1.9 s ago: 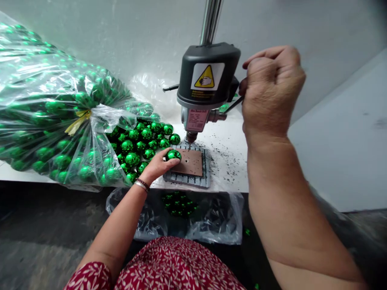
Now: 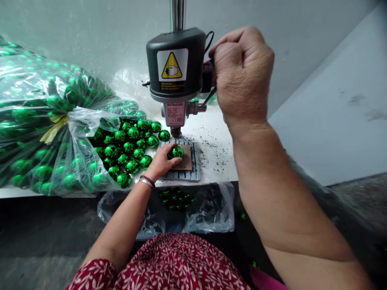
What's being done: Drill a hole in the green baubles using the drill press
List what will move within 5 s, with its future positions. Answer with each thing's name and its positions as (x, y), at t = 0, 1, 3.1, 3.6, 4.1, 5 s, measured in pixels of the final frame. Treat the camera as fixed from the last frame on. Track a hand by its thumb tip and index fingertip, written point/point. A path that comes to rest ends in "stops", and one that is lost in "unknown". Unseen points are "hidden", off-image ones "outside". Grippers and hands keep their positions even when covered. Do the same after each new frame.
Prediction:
shiny green bauble: (146, 161) (146, 161) (146, 163) (153, 162) (158, 153) (173, 151)
drill press lever with red knob: (215, 89) (212, 107) hidden hidden (213, 92) (212, 89)
left hand: (179, 158)/(177, 145) (182, 157)/(178, 146) (151, 162)/(147, 153) (157, 163)/(157, 153) (162, 152)/(159, 146) (174, 159)/(172, 143)
right hand: (222, 48)/(214, 57) (217, 94)/(211, 84) unknown

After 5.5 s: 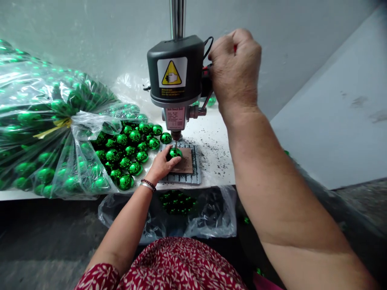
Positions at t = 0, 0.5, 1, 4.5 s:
drill press lever with red knob: (211, 92) (213, 93) (210, 114) (213, 94)
right hand: (221, 41)/(217, 56) (223, 46)/(216, 64) (220, 103)/(213, 91) (225, 51)/(221, 63)

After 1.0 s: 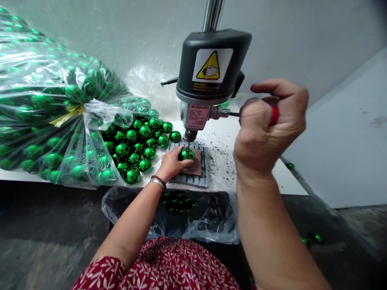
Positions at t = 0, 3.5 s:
drill press lever with red knob: (241, 115) (245, 94)
right hand: (257, 104)/(250, 89) (271, 45)/(263, 59)

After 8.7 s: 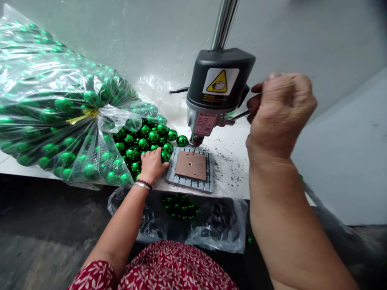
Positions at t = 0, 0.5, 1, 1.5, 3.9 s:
shiny green bauble: (164, 157) (175, 156) (179, 156) (184, 158) (193, 159)
drill press lever with red knob: hidden hidden (251, 114) (249, 114) (237, 134)
left hand: (166, 162)/(162, 151) (173, 153)/(176, 153) (183, 156)/(179, 148) (189, 158)/(183, 151) (197, 167)/(192, 151)

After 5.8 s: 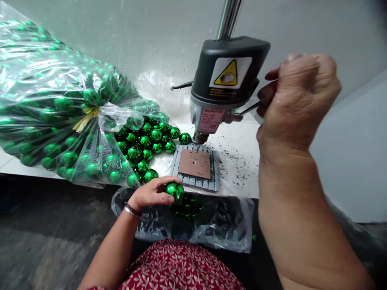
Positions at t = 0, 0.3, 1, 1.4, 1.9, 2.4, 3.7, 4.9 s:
shiny green bauble: (175, 192) (176, 172) (183, 153) (186, 153) (189, 155) (195, 158) (192, 155) (209, 154)
drill press lever with red knob: (259, 104) (259, 104) (259, 103) (259, 103) (259, 103) (259, 104) (259, 104) (262, 84)
left hand: (175, 198)/(180, 181) (170, 172)/(176, 162) (179, 147)/(182, 150) (192, 152)/(183, 145) (195, 158)/(190, 147) (198, 165)/(197, 149) (196, 152)/(192, 148) (186, 168)/(186, 167)

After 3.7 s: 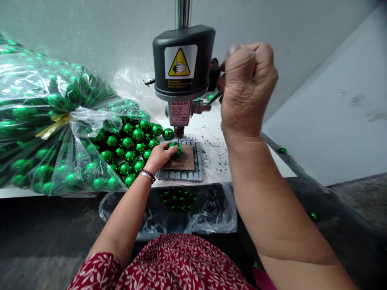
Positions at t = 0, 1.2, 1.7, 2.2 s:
shiny green bauble: (175, 150) (190, 147) (190, 150) (171, 169)
drill press lever with red knob: (220, 93) (222, 74) stops
left hand: (178, 147)/(175, 144) (169, 163)/(170, 162) (172, 167)/(171, 164) (177, 170)/(174, 160)

